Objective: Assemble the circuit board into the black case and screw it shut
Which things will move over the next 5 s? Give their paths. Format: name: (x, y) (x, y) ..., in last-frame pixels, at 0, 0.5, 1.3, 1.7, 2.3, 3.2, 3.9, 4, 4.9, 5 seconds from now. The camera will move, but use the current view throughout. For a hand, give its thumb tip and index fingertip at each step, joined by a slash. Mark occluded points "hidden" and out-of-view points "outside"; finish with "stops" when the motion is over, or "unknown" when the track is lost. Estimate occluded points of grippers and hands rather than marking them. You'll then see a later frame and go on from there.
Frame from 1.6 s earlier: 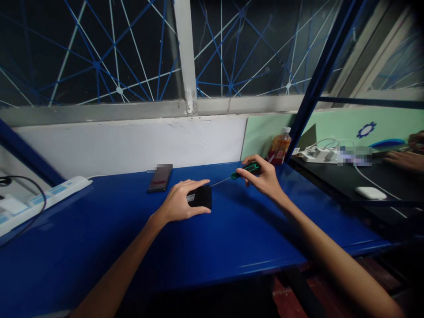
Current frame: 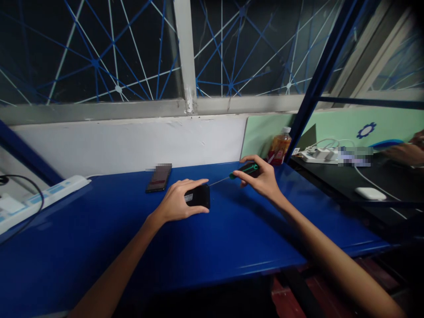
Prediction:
black rectangular case: (195, 197) (197, 197) (190, 205) (189, 204) (188, 205) (188, 204) (189, 200) (192, 195) (192, 191) (191, 191)
green and black screwdriver: (238, 173) (238, 172) (234, 182) (237, 179) (237, 179) (236, 181) (241, 176) (241, 176) (238, 176) (237, 176)
left hand: (208, 209)/(210, 180) (208, 209)/(209, 180) (209, 216)/(211, 189) (211, 203)/(210, 191) (211, 198)/(211, 200) (214, 209)/(214, 194) (209, 206)/(210, 185) (208, 203)/(208, 182) (206, 198)/(207, 180) (206, 197)/(207, 180)
right hand: (235, 173)/(241, 162) (236, 171)/(241, 165) (230, 179)/(235, 177) (233, 174)/(241, 172) (232, 174)/(240, 174) (230, 178)/(238, 177) (237, 172)/(246, 170) (237, 171)/(247, 169) (239, 171)/(243, 166) (241, 172)/(243, 164)

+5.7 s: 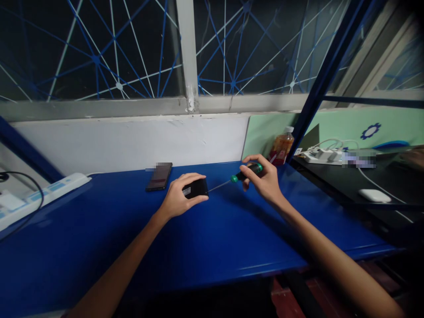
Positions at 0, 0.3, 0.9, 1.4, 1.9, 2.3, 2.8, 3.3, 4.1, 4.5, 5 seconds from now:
right hand: (242, 168)/(245, 162) (241, 171)/(244, 159) (238, 172)/(244, 160) (237, 171)/(242, 161) (237, 171)/(241, 163) (238, 172)/(243, 159) (240, 172)/(245, 157) (241, 172)/(244, 158) (238, 177)/(241, 162) stops

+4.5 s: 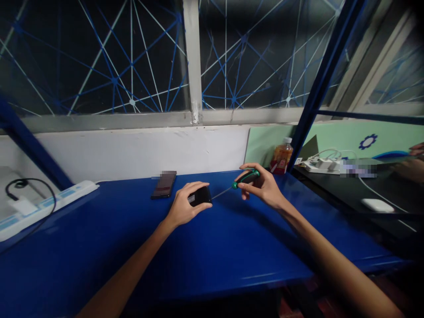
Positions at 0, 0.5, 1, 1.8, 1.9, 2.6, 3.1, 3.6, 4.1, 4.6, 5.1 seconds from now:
black rectangular case: (195, 197) (197, 199) (197, 198) (195, 195) (196, 196) (200, 201) (201, 203) (192, 212) (190, 211) stops
green and black screwdriver: (240, 183) (240, 185) (241, 183) (241, 182) (244, 182) (245, 179) (244, 179) (241, 200) (237, 199) stops
left hand: (211, 204)/(210, 185) (212, 206)/(211, 187) (213, 205)/(211, 187) (210, 201)/(208, 184) (209, 202)/(209, 184) (214, 211)/(215, 188) (216, 213)/(217, 190) (213, 223)/(217, 193) (214, 221)/(215, 193) stops
right hand: (241, 186)/(242, 169) (241, 187)/(243, 173) (242, 186)/(244, 172) (242, 180)/(245, 172) (245, 176)/(248, 172) (244, 175)/(251, 174) (245, 174)/(247, 178) (240, 203)/(244, 208) (233, 203)/(236, 200) stops

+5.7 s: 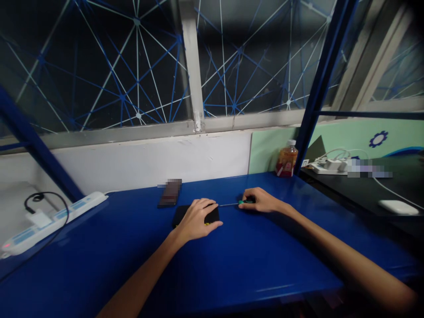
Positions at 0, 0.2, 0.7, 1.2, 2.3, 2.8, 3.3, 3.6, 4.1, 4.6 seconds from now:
green and black screwdriver: (243, 202) (242, 203) (243, 204) (243, 203) (243, 203) (243, 203) (242, 202) (244, 201) (249, 194) (252, 199)
right hand: (240, 206)/(244, 204) (239, 210)/(243, 203) (239, 210)/(243, 204) (239, 207)/(243, 206) (238, 203)/(242, 206) (238, 210)/(242, 202) (238, 207)/(240, 203) (240, 204)/(242, 203) (246, 198)/(248, 197) (249, 203)/(257, 208)

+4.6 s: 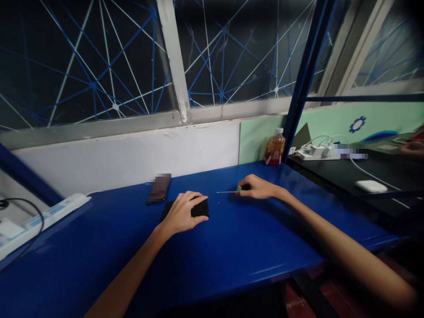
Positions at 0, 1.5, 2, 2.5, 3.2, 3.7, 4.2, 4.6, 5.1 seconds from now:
green and black screwdriver: (240, 189) (235, 198) stops
right hand: (238, 193)/(245, 198) (232, 207)/(236, 207) (229, 205)/(237, 206) (227, 203)/(235, 207) (228, 214)/(231, 202) (232, 214)/(235, 203) (232, 212)/(237, 206) (230, 206)/(234, 208) (230, 207)/(232, 204)

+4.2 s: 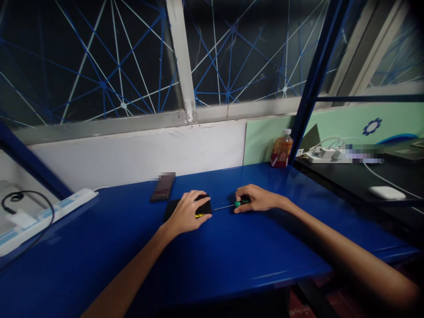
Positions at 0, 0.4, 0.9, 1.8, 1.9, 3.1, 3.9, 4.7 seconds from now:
black rectangular case: (189, 209) (189, 209) (189, 208) (189, 209) (189, 209) (189, 207) (197, 217) (194, 216)
green and black screwdriver: (239, 203) (238, 202) (238, 201) (239, 203) (239, 203) (246, 189) stops
left hand: (210, 215)/(213, 200) (210, 214)/(213, 199) (210, 214)/(213, 200) (210, 213)/(217, 207) (210, 213)/(217, 207) (201, 214)/(205, 202) (187, 202)/(202, 196) (180, 217)/(197, 198)
right hand: (236, 213)/(241, 207) (234, 206)/(238, 209) (234, 208)/(236, 205) (236, 215)/(239, 206) (236, 215)/(239, 205) (242, 193)/(248, 194) stops

